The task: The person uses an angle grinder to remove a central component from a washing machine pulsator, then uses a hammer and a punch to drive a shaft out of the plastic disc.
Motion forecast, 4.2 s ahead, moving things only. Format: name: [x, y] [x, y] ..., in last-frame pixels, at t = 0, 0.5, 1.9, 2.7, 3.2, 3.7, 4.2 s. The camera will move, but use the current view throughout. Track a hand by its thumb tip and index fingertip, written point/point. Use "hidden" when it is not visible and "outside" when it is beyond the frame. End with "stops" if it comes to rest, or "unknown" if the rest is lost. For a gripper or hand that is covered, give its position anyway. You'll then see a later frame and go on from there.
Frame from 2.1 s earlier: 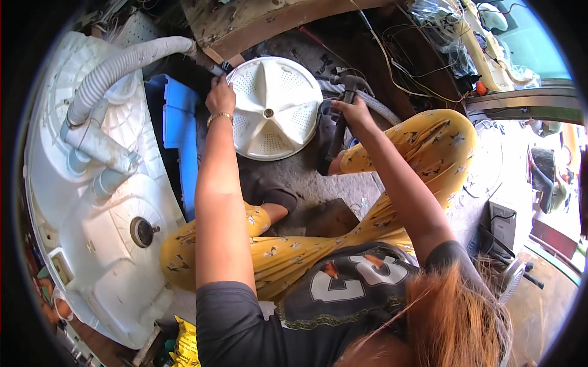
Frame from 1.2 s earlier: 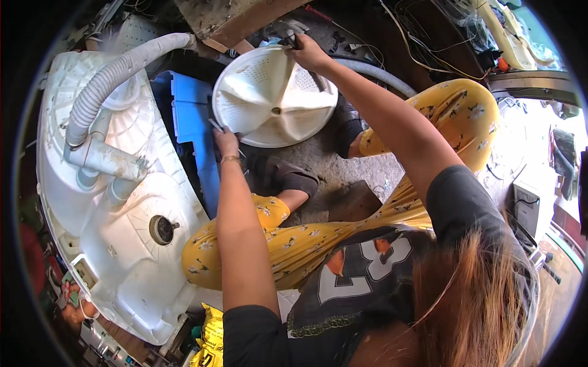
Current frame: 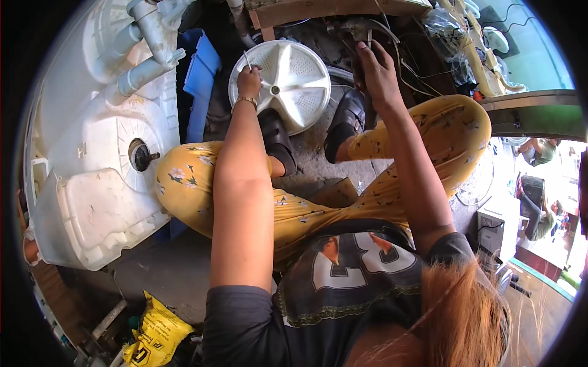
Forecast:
claw hammer: [362, 57] [340, 68] [293, 58] [299, 38] [320, 31] [316, 39] [311, 49]
thin metal pin punch: [248, 62] [261, 68] [272, 79] [273, 77] [276, 65] [274, 73] [271, 81]
left hand: [258, 68]/[262, 69] [267, 68]/[267, 63] [276, 80]/[276, 79] [277, 79]/[278, 79] [280, 66]/[281, 65] [278, 73]/[279, 72] [273, 80]/[274, 78]
right hand: [359, 44]/[352, 48] [329, 58]/[326, 64] [286, 63]/[291, 60] [292, 45]/[300, 46] [315, 38]/[321, 39] [310, 45]/[316, 45] [307, 56]/[313, 56]

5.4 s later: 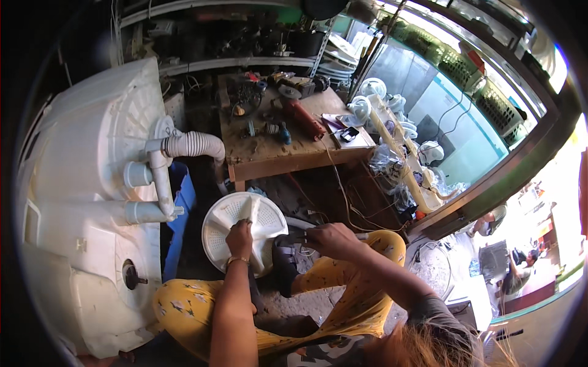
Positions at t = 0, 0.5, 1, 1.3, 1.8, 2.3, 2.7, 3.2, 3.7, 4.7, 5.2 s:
claw hammer: [307, 238] [339, 231] [330, 236] [327, 236] [320, 235] [326, 231] [319, 226] [309, 234] [290, 232] [264, 219] [246, 199]
thin metal pin punch: [247, 223] [303, 163] [327, 176] [328, 177] [330, 178] [332, 179] [235, 197] [241, 231] stops
left hand: [250, 224]/[249, 224] [309, 168]/[303, 163] [316, 177]/[314, 181] [440, 245]/[444, 227] [430, 267]/[431, 262] [332, 187]/[328, 181] [237, 197]/[238, 202] [244, 233]/[245, 228] [245, 237]/[245, 233] stops
right hand: [306, 247]/[311, 239] [323, 235]/[328, 229] [319, 247]/[323, 240] [312, 247]/[315, 241] [327, 244]/[327, 239] [320, 242]/[321, 235] [315, 235]/[318, 229] [306, 241]/[308, 236] [288, 243]/[288, 237] [261, 227]/[263, 222] [243, 209]/[241, 199]

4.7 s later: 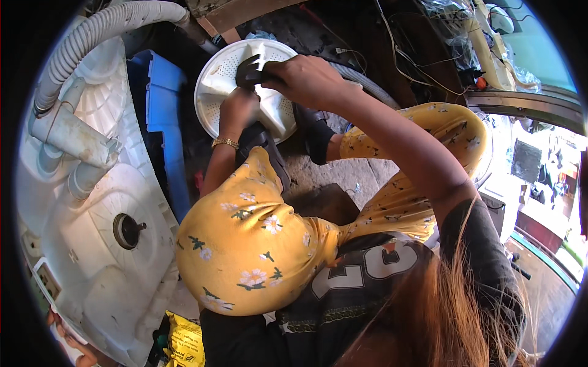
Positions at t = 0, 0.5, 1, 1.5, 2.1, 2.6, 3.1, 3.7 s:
white plastic pulsator disc with shaft: [250, 92] [250, 92] [250, 92] [250, 92] [250, 92] [250, 92] [244, 93] [274, 93]
claw hammer: [266, 76] [210, 57] [284, 30] [314, 86] [325, 96] [344, 106] stops
thin metal pin punch: [246, 98] [247, 98] [249, 100] [234, 106] [213, 115] hidden hidden hidden
left hand: [256, 98]/[254, 95] [251, 100]/[251, 97] [254, 102]/[255, 99] [271, 136]/[277, 129] [224, 111]/[226, 109] outside [188, 102]/[171, 113] [194, 79]/[203, 95]
right hand: [266, 86]/[270, 77] [220, 73]/[215, 56] [274, 48]/[282, 38] [313, 90]/[321, 85] [332, 105]/[331, 97] [407, 8]/[398, 4] [377, 132]/[384, 126] [353, 78]/[327, 79]

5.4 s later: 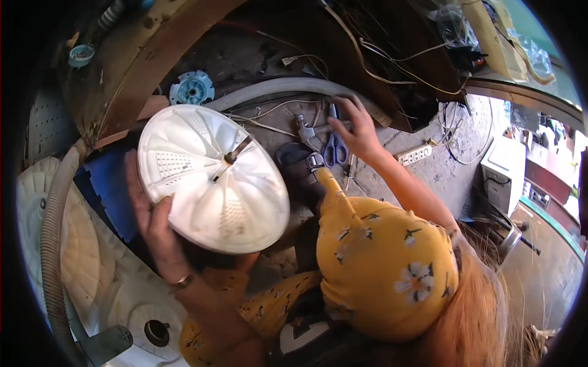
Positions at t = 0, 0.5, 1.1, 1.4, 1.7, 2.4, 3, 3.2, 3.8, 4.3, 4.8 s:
white plastic pulsator disc with shaft: [216, 177] [208, 132] [173, 113] [186, 104] stops
claw hammer: [307, 136] [307, 136] [307, 136] [307, 136] [307, 136] [307, 136] [307, 136] [307, 136] [339, 100] [333, 51] [139, 107]
steel chisel punch: [350, 171] [352, 165] [359, 145] [400, 134] [140, 185] [143, 132] [141, 132] [139, 133] [134, 142] [144, 141] [152, 138]
left hand: [165, 197]/[136, 155] [140, 118]/[141, 102] [104, 110]/[103, 79] [118, 114]/[108, 83] [166, 136]/[151, 91] [155, 117]/[158, 107] [161, 116]/[161, 104] [161, 116]/[161, 102] [163, 119]/[163, 109] [168, 120]/[170, 112] [176, 120]/[183, 113]
right hand: [326, 126]/[328, 104] [350, 178]/[358, 171] [356, 160]/[360, 152] [370, 137]/[376, 126] [189, 126]/[186, 97] [332, 143]/[333, 133] [333, 135]/[334, 122] [332, 135]/[335, 124] [343, 103]/[338, 87] [342, 61]/[341, 52] [154, 127]/[160, 99]

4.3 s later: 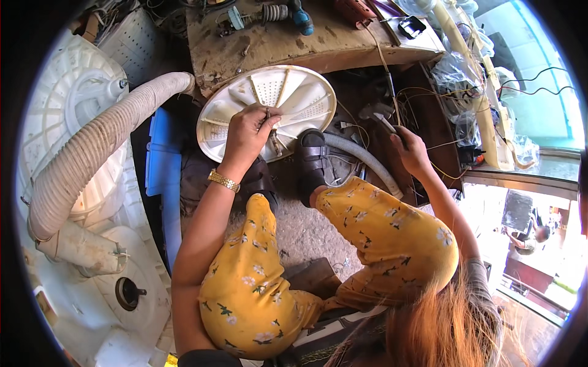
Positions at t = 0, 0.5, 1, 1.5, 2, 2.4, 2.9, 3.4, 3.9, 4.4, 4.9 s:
claw hammer: [390, 129] [312, 96] [309, 85] [303, 67] [307, 29] outside [305, 91] [314, 67] [308, 58] [302, 49] [300, 58]
right hand: [393, 138]/[392, 132] [322, 112]/[326, 102] [318, 103]/[323, 94] [316, 85]/[322, 78] [314, 60]/[322, 57] outside/[327, 5] [309, 99]/[322, 92] [320, 88]/[329, 84] outside [308, 76]/[312, 66] [322, 73]/[323, 70]

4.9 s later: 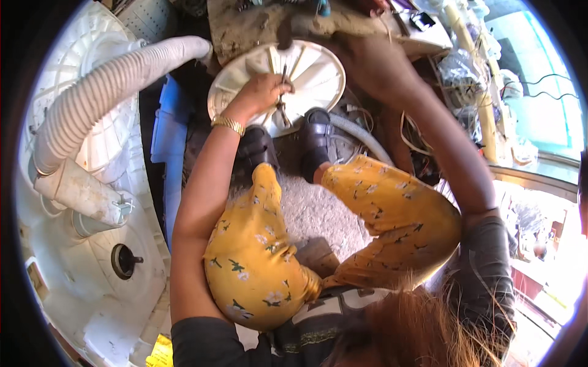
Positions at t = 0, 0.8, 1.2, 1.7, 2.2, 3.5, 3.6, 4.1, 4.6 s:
claw hammer: [322, 33] [329, 19] [345, 53] [356, 83] [363, 103] [334, 55] [324, 51] [238, 3] [270, 26]
steel chisel punch: [283, 81] [283, 79] [281, 75] [295, 73] [278, 95] [263, 88] stops
left hand: [286, 88]/[287, 91] [289, 84]/[288, 87] [286, 82]/[286, 86] [298, 80]/[298, 83] [282, 98]/[287, 100] [269, 92]/[274, 88] [269, 91]/[277, 88] [269, 90]/[275, 88] [269, 91]/[272, 90]
right hand: [341, 48]/[342, 46] [340, 27]/[337, 17] [338, 20]/[338, 16] [351, 20]/[350, 12] [363, 114]/[370, 115] [344, 67]/[350, 69] [333, 64]/[340, 65] [253, 7]/outside [286, 47]/[298, 42]

